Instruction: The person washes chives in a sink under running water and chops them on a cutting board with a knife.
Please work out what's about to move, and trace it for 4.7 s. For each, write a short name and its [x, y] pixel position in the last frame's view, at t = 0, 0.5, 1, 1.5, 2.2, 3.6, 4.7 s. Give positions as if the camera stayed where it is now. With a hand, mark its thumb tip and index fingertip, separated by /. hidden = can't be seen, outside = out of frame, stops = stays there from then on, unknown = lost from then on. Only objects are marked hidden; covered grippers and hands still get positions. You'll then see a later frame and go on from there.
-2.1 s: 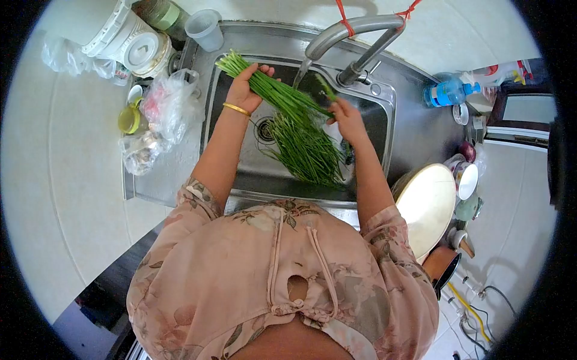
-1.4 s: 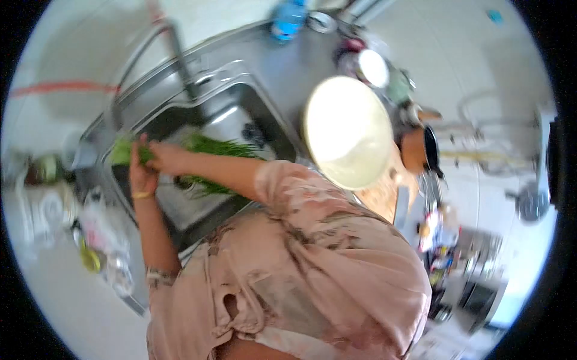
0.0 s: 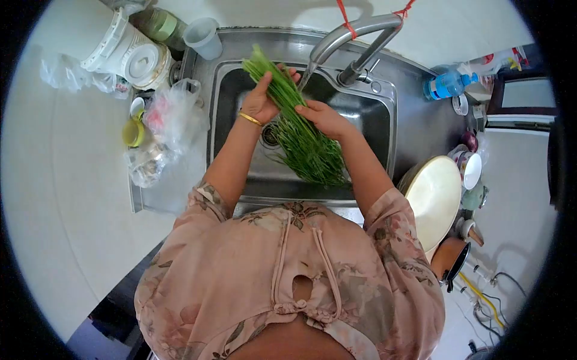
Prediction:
bunch of green chives: [281, 90] [302, 95] [305, 102] [291, 86] [314, 134] [457, 277] hidden
bunch of green chives: [308, 155] [308, 155] [308, 155] [308, 155] [308, 155] [308, 155] [302, 140]
left hand: [271, 71]/[283, 69] [313, 83]/[314, 81] [306, 81]/[307, 80] [286, 51]/[287, 57] [293, 97]/[297, 113] [315, 150]/[318, 150] [302, 135]/[282, 144]
right hand: [297, 108]/[292, 111] [304, 126]/[315, 96] [305, 130]/[307, 113] [290, 103]/[297, 84] [320, 151]/[319, 136] [467, 268]/[473, 265] [306, 149]/[308, 137]

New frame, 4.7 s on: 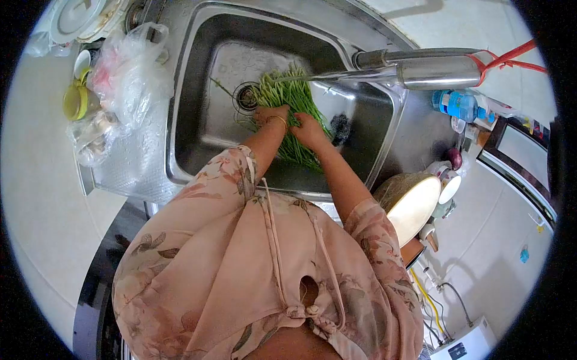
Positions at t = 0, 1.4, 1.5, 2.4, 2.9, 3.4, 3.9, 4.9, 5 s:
bunch of green chives: [287, 112] [284, 123] [287, 121] [304, 117] [283, 112] [292, 103] [286, 99] [282, 123] [289, 127]
left hand: [287, 107]/[261, 112] [293, 105]/[295, 95] [302, 104]/[302, 94] [324, 99]/[328, 81] [307, 97]/[307, 86] [313, 100]/[307, 94] [304, 85]/[304, 81] [303, 99]/[305, 84] [314, 108]/[316, 89]
right hand: [291, 128]/[296, 114] [293, 113]/[294, 109] [297, 114]/[300, 110] [337, 52]/[322, 53] [342, 77]/[336, 69] [311, 79]/[312, 84] [334, 74]/[328, 75] [313, 91]/[307, 88] [315, 87]/[306, 85]

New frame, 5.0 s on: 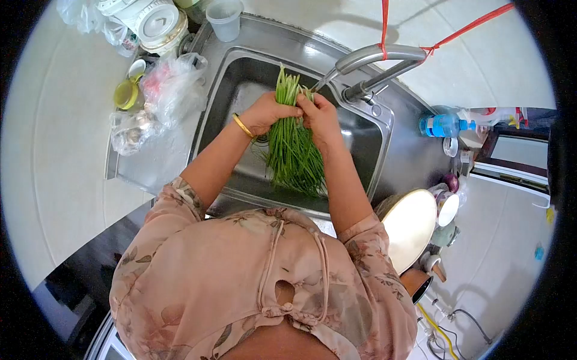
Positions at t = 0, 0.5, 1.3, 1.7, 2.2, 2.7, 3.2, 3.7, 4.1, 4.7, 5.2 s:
left hand: [300, 110]/[304, 101] [303, 104]/[310, 95] [303, 98]/[307, 90] [306, 104]/[310, 93] [307, 105]/[311, 97] [301, 96]/[304, 91] [299, 101]/[305, 96] [303, 102]/[311, 89] [296, 91]/[301, 88] [299, 95]/[304, 96] [298, 88]/[303, 91]
right hand: [301, 97]/[297, 98] [304, 98]/[302, 97] [312, 98]/[313, 98] [310, 95]/[306, 96] [308, 91]/[308, 93] [305, 91]/[302, 91] [311, 91]/[313, 92] [302, 91]/[302, 93] [323, 87]/[321, 87] [309, 82]/[308, 83] [308, 81]/[308, 85]

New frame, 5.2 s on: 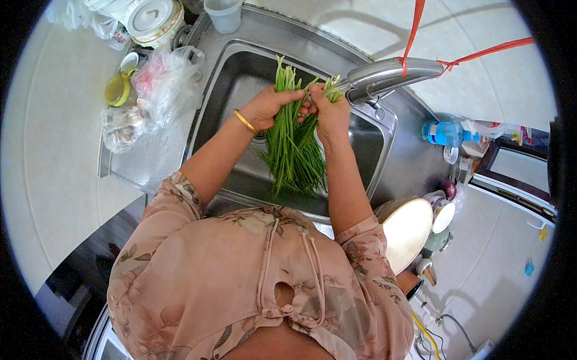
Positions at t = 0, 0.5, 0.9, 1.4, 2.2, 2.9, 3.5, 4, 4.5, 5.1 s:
left hand: [302, 92]/[307, 95] [304, 93]/[305, 92] [302, 88]/[304, 88] [305, 92]/[310, 91] [306, 106]/[309, 100] [307, 112]/[312, 104] stops
right hand: [314, 86]/[313, 89] [316, 87]/[314, 83] [326, 84]/[319, 80] [309, 95]/[306, 89] [308, 97]/[308, 96] [311, 94]/[310, 94] [308, 98]/[309, 99] [309, 99]/[308, 99] [308, 99]/[307, 102] [315, 94]/[313, 96]

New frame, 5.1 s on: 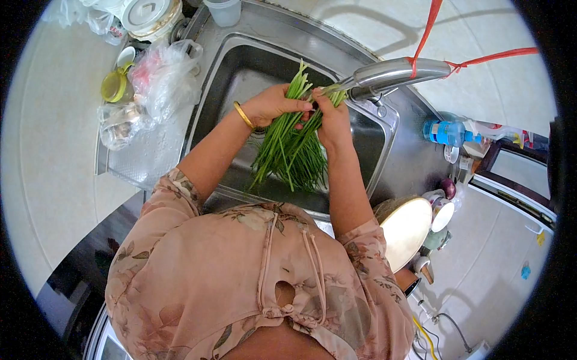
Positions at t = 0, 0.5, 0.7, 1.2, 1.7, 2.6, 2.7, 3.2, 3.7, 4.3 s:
bunch of green chives: [283, 122] [283, 125] [282, 124] [283, 126] [285, 124] [287, 124] [288, 124] [286, 123] [287, 127] [266, 125]
small bunch of green chives: [316, 119] [314, 120] [314, 118] [313, 122] [314, 122] [316, 121] [315, 121] [315, 119] [321, 113] [360, 129]
left hand: [311, 106]/[311, 104] [311, 112]/[313, 103] [305, 106]/[308, 103] [298, 114]/[309, 107] [302, 101]/[310, 97] [309, 101]/[312, 98] [308, 103]/[312, 99] [308, 106]/[308, 97] [303, 121]/[308, 108] [274, 95]/[274, 90]
right hand: [317, 90]/[315, 92] [312, 96]/[308, 97] [316, 95]/[311, 97] [305, 97]/[305, 96] [307, 98]/[306, 97] [317, 92]/[316, 93] [313, 92]/[313, 93] [316, 92]/[314, 93] [331, 87]/[334, 86] [368, 101]/[367, 105]

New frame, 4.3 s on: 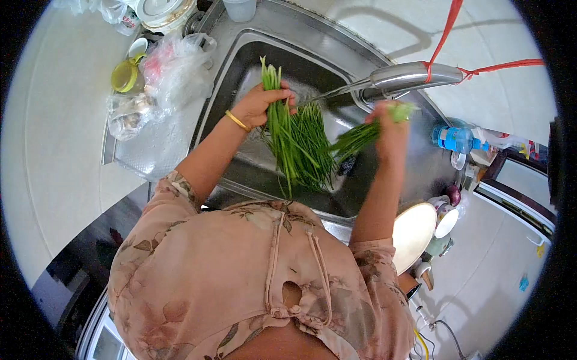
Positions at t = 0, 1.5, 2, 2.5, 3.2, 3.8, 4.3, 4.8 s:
bunch of green chives: [279, 121] [298, 123] [302, 125] [296, 123] [296, 118] [304, 123] [303, 129] [307, 128]
small bunch of green chives: [371, 130] [340, 132] [330, 125] [393, 124] [333, 135] [337, 124] stops
left hand: [288, 92]/[287, 87] [315, 94]/[317, 95] [319, 96]/[324, 97] [312, 87]/[316, 93] [315, 88]/[317, 87] [325, 104]/[330, 99] [325, 121]/[333, 107] [329, 112]/[331, 106]
right hand: [380, 103]/[380, 107] [336, 102]/[336, 105] [327, 98]/[326, 97] [406, 100]/[406, 101] [333, 116]/[332, 116] [345, 102]/[344, 101] [331, 106]/[334, 99] [338, 105]/[342, 104]

